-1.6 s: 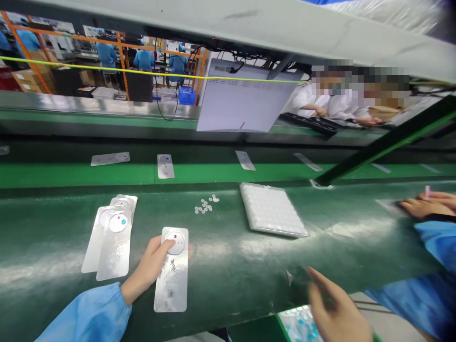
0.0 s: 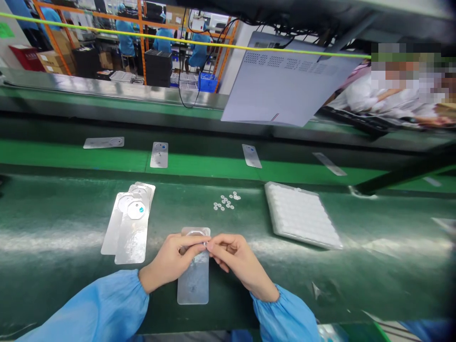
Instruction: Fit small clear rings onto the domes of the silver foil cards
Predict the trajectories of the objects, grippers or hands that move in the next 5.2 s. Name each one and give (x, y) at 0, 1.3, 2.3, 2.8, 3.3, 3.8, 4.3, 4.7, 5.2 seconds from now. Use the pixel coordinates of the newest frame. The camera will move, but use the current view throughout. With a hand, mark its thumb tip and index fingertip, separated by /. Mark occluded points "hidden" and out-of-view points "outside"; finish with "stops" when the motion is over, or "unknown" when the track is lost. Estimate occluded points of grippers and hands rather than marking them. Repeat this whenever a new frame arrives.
left hand: (206, 247)/(213, 239) (207, 255)/(202, 221) (204, 249)/(182, 207) (202, 242)/(186, 208) (204, 244)/(189, 209) (206, 251)/(211, 244) (207, 251)/(206, 246) (205, 251)/(204, 230) (204, 251)/(180, 207)
right hand: (204, 247)/(206, 254) (204, 243)/(200, 251) (200, 244)/(205, 239) (211, 245)/(199, 238) (209, 244)/(205, 249) (205, 243)/(203, 252) (204, 245)/(202, 253) (204, 238)/(203, 244) (200, 238)/(208, 249)

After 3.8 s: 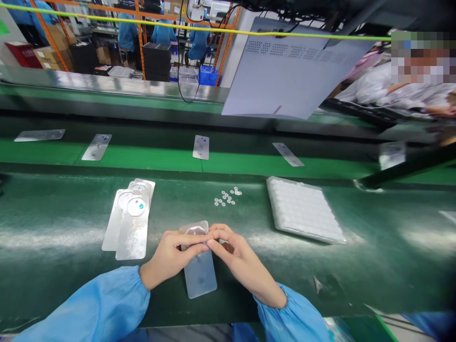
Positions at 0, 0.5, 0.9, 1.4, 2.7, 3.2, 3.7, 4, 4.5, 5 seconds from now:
silver foil card with dome: (199, 261) (196, 258) (196, 260) (195, 259) (191, 128) stops
silver foil card with dome: (97, 147) (97, 147) (97, 147) (97, 147) hidden hidden hidden (124, 212) stops
silver foil card with dome: (201, 146) (201, 146) (201, 146) (201, 146) (201, 146) (201, 146) (201, 146) (148, 131) (251, 206) (194, 258)
small clear ring: (207, 242) (202, 241) (200, 235) (199, 236) hidden hidden hidden hidden hidden hidden
left hand: (206, 246)/(211, 239) (207, 246)/(206, 241) (206, 247)/(204, 226) (204, 246)/(180, 203) unknown
right hand: (205, 238)/(203, 247) (204, 241)/(202, 248) (204, 234)/(203, 240) (200, 234)/(208, 244) (184, 211)/(185, 216) (184, 205)/(185, 205) (186, 210)/(183, 213) (186, 208)/(184, 213) (196, 208)/(186, 211) (201, 231)/(194, 237)

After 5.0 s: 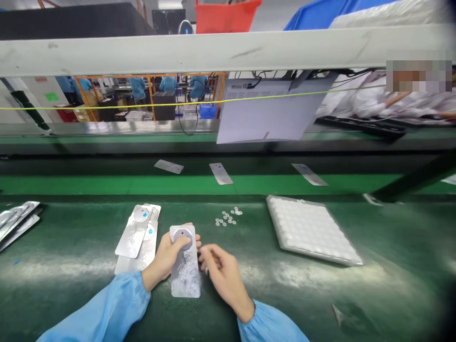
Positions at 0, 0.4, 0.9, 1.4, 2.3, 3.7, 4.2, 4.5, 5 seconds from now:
silver foil card with dome: (185, 261) (186, 273) (186, 275) (189, 276) (187, 278) (187, 277) (190, 274) (191, 272) (192, 269)
small clear ring: hidden hidden hidden hidden hidden (231, 226) (230, 257) (228, 281) (225, 337)
left hand: (193, 238)/(192, 225) (199, 249)/(201, 235) (192, 246)/(201, 240) (198, 251)/(204, 239) (197, 256)/(205, 244) (198, 256)/(203, 242) (199, 256)/(204, 240) unknown
right hand: (201, 249)/(197, 256) (202, 251)/(193, 242) (200, 250)/(195, 252) (218, 254)/(214, 257) (203, 256)/(198, 255) (233, 223)/(228, 224) unknown

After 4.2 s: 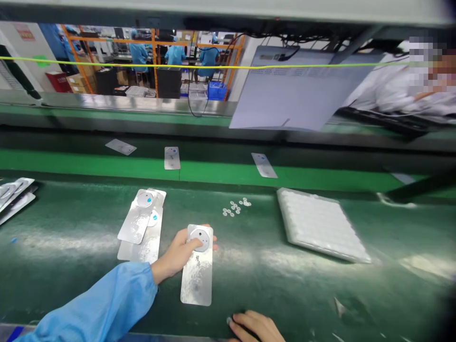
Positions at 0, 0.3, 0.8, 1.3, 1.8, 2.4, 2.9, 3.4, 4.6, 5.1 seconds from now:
silver foil card with dome: (198, 264) (199, 263) (200, 260) (199, 261) (203, 273) (204, 279) (207, 275) (207, 272) (172, 182) (149, 163)
silver foil card with dome: (172, 158) (172, 158) (172, 158) (172, 158) (172, 158) (172, 158) (172, 158) (172, 158) (172, 158) (186, 190)
small clear ring: (237, 247) (234, 271) (229, 322) (235, 309) (217, 257) (220, 259) (215, 251) (213, 249) hidden hidden

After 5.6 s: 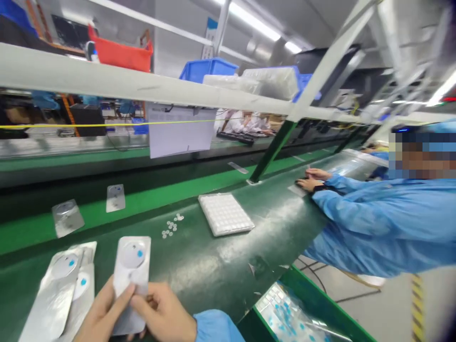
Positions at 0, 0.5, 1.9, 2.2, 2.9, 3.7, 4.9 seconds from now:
silver foil card with dome: (131, 284) (128, 318) (133, 312) (141, 315) (137, 310) (112, 319) (110, 319)
small clear ring: hidden hidden hidden hidden (172, 237) (153, 286) hidden
left hand: (142, 280)/(141, 273) (146, 277)/(146, 264) (150, 285)/(154, 265) (149, 284)/(153, 266) (147, 280)/(139, 256) (156, 287)/(157, 282) (148, 277)/(145, 266)
right hand: (131, 299)/(125, 311) (163, 287)/(157, 298) unknown

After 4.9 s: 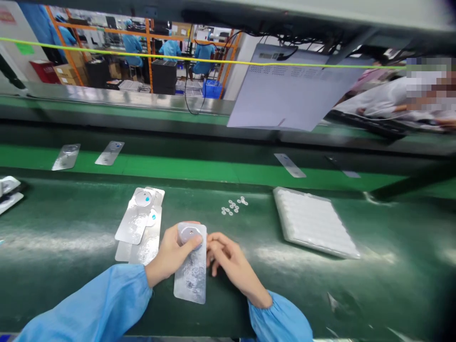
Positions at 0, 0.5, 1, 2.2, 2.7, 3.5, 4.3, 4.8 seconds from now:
silver foil card with dome: (191, 263) (185, 149) stops
silver foil card with dome: (109, 153) (99, 151) (117, 142) (197, 271) (198, 271) (203, 263) (206, 268) (205, 274)
small clear ring: hidden hidden hidden hidden hidden (230, 209) (222, 233) (215, 254)
left hand: (206, 239)/(201, 227) (127, 162)/(119, 154) (126, 150)/(120, 155) (198, 238)/(207, 231) (201, 236)/(208, 228) (197, 233)/(199, 225) (200, 229)/(191, 214) (214, 259)/(218, 249)
right hand: (205, 251)/(206, 255) (198, 170)/(202, 190) (201, 210)/(195, 220) (209, 246)/(200, 241) (254, 250)/(247, 256) (230, 212)/(224, 213) (229, 332)/(223, 325) (219, 254)/(213, 263)

